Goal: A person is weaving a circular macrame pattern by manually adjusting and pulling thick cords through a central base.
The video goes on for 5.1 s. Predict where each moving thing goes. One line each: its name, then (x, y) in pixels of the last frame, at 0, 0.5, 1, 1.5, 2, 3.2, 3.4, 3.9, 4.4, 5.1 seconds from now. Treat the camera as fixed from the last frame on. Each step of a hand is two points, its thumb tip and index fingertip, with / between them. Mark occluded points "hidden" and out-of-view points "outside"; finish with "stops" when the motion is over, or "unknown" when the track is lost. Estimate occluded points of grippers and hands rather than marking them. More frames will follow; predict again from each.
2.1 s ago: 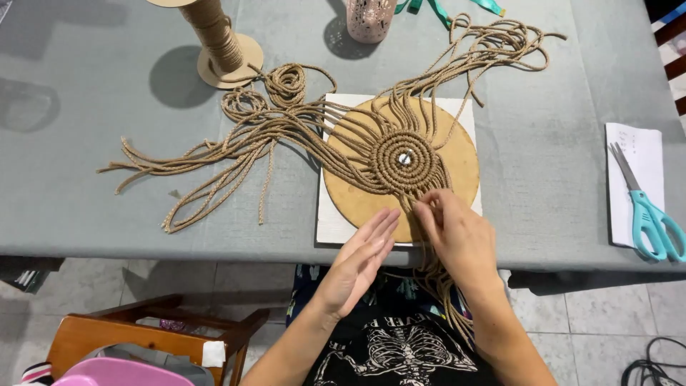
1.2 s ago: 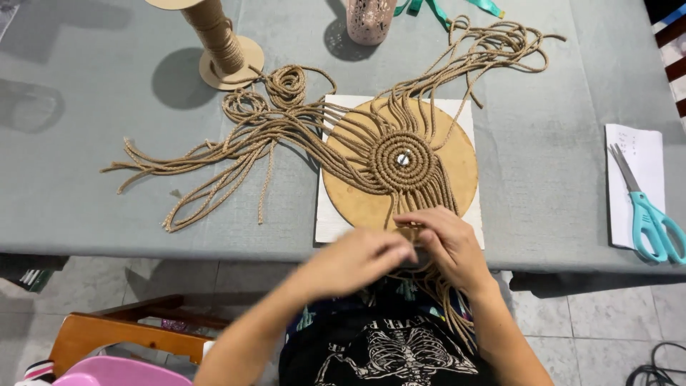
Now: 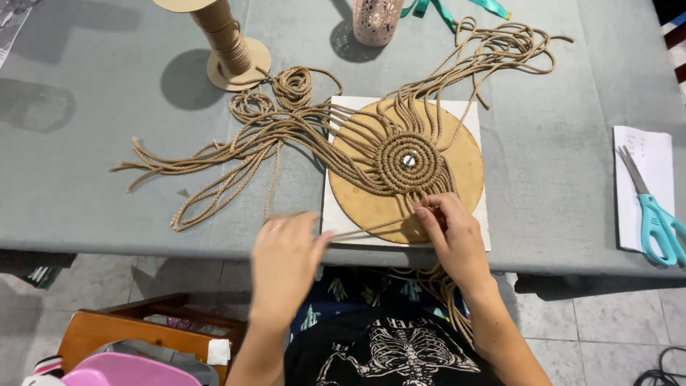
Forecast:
left hand: (335, 235)/(319, 218) (370, 206)/(368, 197) (395, 193)/(390, 189) (378, 199)/(379, 202) (402, 203)/(408, 196) (359, 236)/(342, 244) (332, 219)/(321, 219) (377, 207)/(370, 194) (373, 201)/(374, 206) (404, 205)/(402, 193)
right hand: (420, 208)/(421, 208) (433, 211)/(438, 209) (417, 201)/(412, 189) (405, 194)/(412, 193) (426, 195)/(414, 187) (416, 200)/(418, 197) (412, 197)/(412, 199) (415, 202)/(418, 194) (406, 194)/(416, 193) (417, 222)/(431, 215)

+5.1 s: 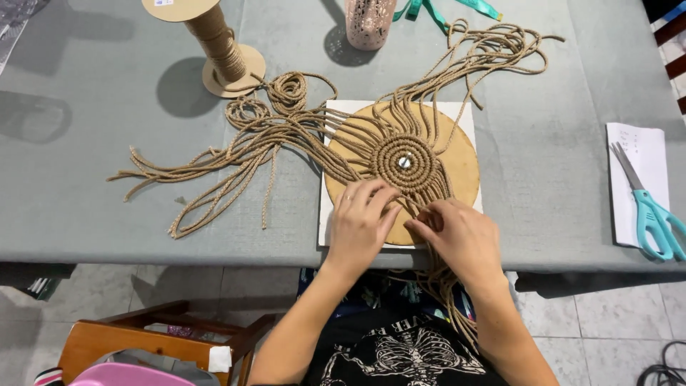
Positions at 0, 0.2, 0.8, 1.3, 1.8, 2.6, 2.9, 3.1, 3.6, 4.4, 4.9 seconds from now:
left hand: (400, 207)/(398, 195) (407, 253)/(391, 210) (391, 194)/(396, 197) (412, 207)/(409, 197) (374, 251)/(370, 227) (392, 206)/(385, 191) (395, 195)/(394, 197) (389, 197)/(392, 194) (351, 248)/(359, 243) (404, 200)/(405, 191) (376, 290)/(347, 289)
right hand: (414, 224)/(428, 216) (410, 220)/(423, 220) (415, 217)/(411, 211) (419, 208)/(416, 204) (423, 205)/(423, 204) (417, 211)/(417, 190) (415, 201)/(412, 193) (405, 199)/(407, 193) (404, 200)/(407, 196) (418, 206)/(418, 201) (420, 205)/(420, 207)

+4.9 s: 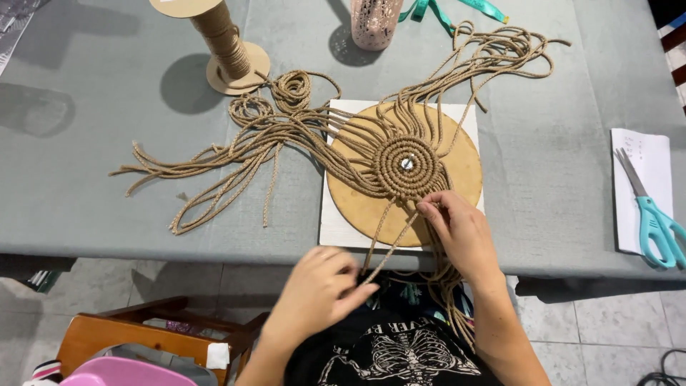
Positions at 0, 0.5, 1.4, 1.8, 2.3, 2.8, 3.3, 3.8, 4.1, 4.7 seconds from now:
left hand: (377, 290)/(348, 288) (379, 210)/(378, 201) (385, 211)/(383, 208) (400, 222)/(392, 219) (399, 200)/(397, 192) (402, 202)/(403, 188) (413, 257)/(404, 222) (437, 273)/(450, 259) (352, 118)/(348, 102) (419, 218)/(420, 194)
right hand: (423, 206)/(423, 208) (421, 200)/(419, 190) (410, 200)/(418, 192) (407, 202)/(406, 197) (419, 199)/(421, 195) (417, 196)/(422, 192) (425, 227)/(435, 228) (437, 211)/(418, 208) (436, 199)/(433, 195) (427, 217)/(424, 210)

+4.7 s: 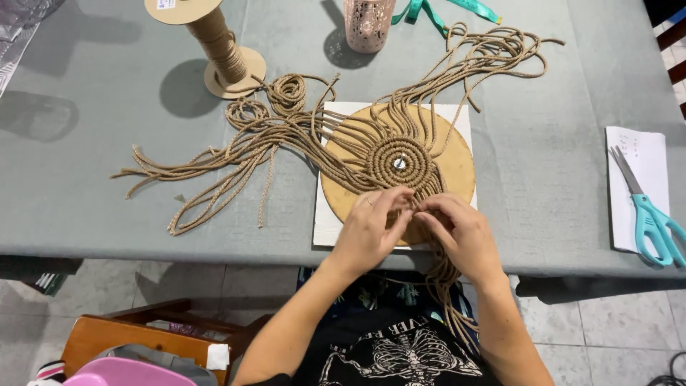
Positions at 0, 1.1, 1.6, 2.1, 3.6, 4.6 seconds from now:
left hand: (412, 216)/(413, 192) (396, 208)/(394, 196) (391, 197)/(395, 201) (385, 199)/(395, 198) (411, 196)/(408, 186) (417, 218)/(410, 201)
right hand: (421, 215)/(418, 208) (418, 212)/(417, 192) (415, 203)/(415, 196) (412, 199)/(411, 192) (417, 209)/(417, 201) (415, 205)/(415, 203)

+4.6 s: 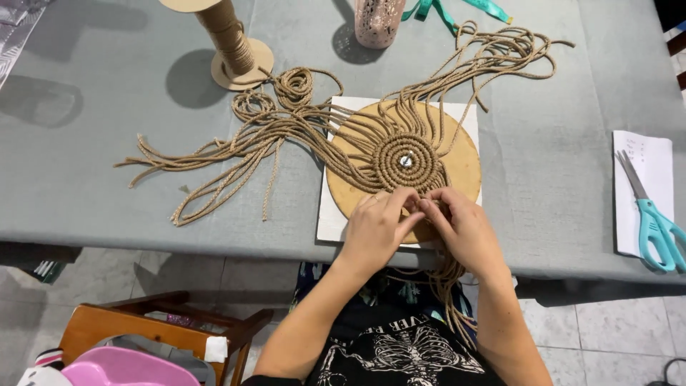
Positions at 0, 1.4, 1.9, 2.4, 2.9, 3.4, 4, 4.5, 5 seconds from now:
left hand: (423, 216)/(416, 199) (404, 205)/(398, 188) (404, 199)/(402, 190) (402, 212)/(395, 209) (405, 208)/(400, 194) (410, 196)/(404, 185) (423, 263)/(406, 217) (436, 270)/(449, 245) (423, 225)/(425, 199)
right hand: (422, 203)/(422, 202) (418, 202)/(425, 198) (410, 205)/(417, 202) (412, 201)/(409, 195) (423, 199)/(421, 191) (422, 191)/(426, 188) (425, 234)/(439, 240) (442, 209)/(415, 214) (432, 197)/(433, 185)

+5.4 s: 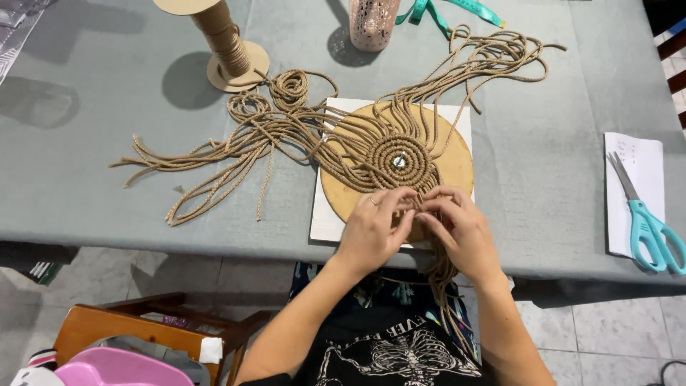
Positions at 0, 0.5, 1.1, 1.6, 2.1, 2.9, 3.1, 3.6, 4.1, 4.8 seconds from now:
left hand: (417, 214)/(415, 193) (370, 285)/(363, 264) (401, 209)/(395, 192) (400, 198)/(399, 200) (393, 236)/(390, 233) (416, 197)/(417, 189) (414, 193)/(414, 184) (414, 224)/(407, 222) (366, 286)/(363, 272) (399, 208)/(394, 195)
right hand: (422, 213)/(422, 209) (423, 207)/(422, 204) (427, 213)/(425, 192) (415, 199)/(411, 191) (410, 197)/(414, 193) (424, 194)/(425, 188) (419, 208)/(419, 200) (422, 199)/(423, 199) (426, 195)/(427, 202) (420, 204)/(423, 190)

